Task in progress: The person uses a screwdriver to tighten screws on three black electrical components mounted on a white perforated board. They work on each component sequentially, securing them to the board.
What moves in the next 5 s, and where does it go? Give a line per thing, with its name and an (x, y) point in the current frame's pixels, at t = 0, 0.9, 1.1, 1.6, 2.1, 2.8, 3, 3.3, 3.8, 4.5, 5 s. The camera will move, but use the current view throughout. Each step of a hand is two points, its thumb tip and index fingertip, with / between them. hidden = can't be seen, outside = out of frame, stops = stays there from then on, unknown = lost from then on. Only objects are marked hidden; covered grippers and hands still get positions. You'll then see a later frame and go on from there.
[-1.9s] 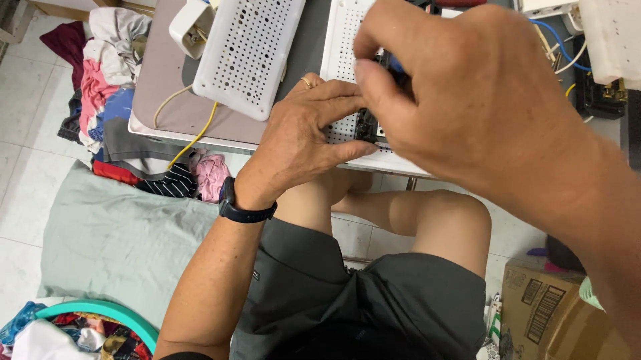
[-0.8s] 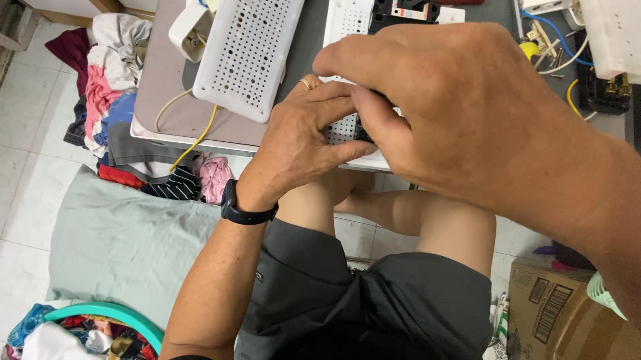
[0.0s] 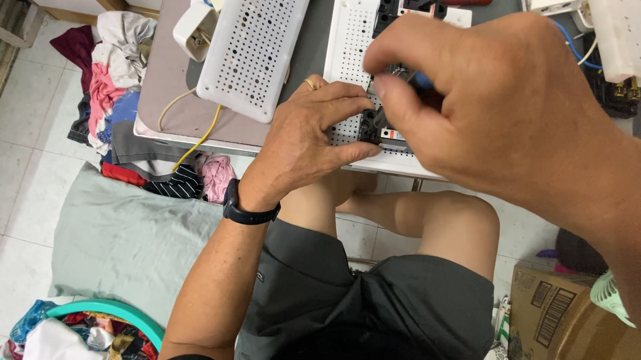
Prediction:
screwdriver with blue and black handle: (418, 82) (417, 70) (416, 79) (415, 88) (405, 95) (391, 104) (377, 82) (391, 80) (384, 90) (386, 87) (384, 77)
left hand: (379, 150)/(372, 109) (379, 150)/(372, 107) (379, 151)/(371, 110) (379, 150)/(373, 111) (376, 143)/(368, 129) (378, 143)/(373, 121) (376, 146)/(378, 112) (380, 149)/(377, 110) (377, 145)/(371, 124) (380, 146)/(378, 118) (382, 145)/(379, 114)
right hand: (395, 71)/(383, 73) (391, 50)/(389, 67) (389, 59)/(385, 66) (389, 66)/(377, 66) (364, 79)/(374, 93) (384, 91)/(356, 78) (388, 80)/(371, 71) (392, 80)/(370, 64) (371, 73)/(366, 80) (389, 85)/(359, 54) (390, 84)/(375, 55)

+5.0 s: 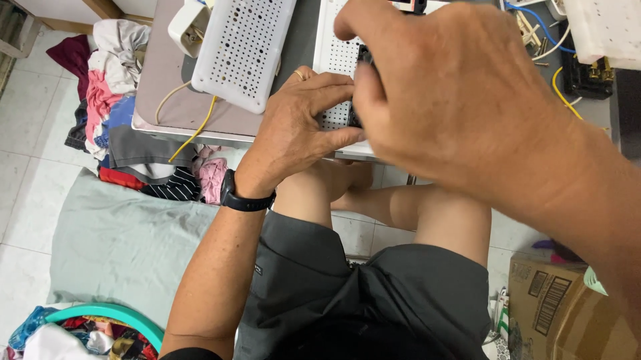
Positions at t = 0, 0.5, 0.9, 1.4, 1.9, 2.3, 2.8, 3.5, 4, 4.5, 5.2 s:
screwdriver with blue and black handle: (369, 58) (373, 62) (371, 68) (376, 62) (372, 71) (386, 59) (373, 69) (373, 65) (381, 60) (372, 63) (377, 65)
left hand: (371, 128)/(368, 100) (368, 131)/(367, 104) (369, 134)/(362, 107) (371, 133)/(370, 94) (369, 132)/(361, 112) (369, 134)/(365, 99) (368, 131)/(368, 105) (369, 134)/(366, 101) (369, 135)/(365, 101) (363, 131)/(355, 115) (367, 133)/(358, 105)
right hand: (375, 64)/(359, 37) (367, 61)/(352, 37) (362, 67)/(342, 31) (368, 56)/(340, 43) (353, 70)/(350, 40) (371, 52)/(363, 32) (362, 53)/(360, 53) (367, 56)/(348, 40) (365, 53)/(354, 28) (356, 68)/(346, 21) (360, 62)/(351, 29)

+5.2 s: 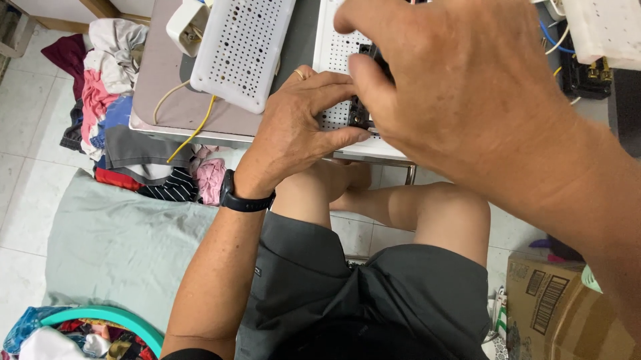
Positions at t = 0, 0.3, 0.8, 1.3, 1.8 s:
screwdriver with blue and black handle: (382, 62) (380, 62) (384, 59) (392, 52) (447, 18)
left hand: (370, 132)/(360, 104) (370, 132)/(365, 98) (368, 132)/(361, 102) (369, 133)/(363, 94) (378, 128)/(365, 77)
right hand: (364, 59)/(355, 26) (373, 64)/(350, 24) (365, 55)/(354, 22) (390, 56)/(358, 11) (460, 8)/(472, 8)

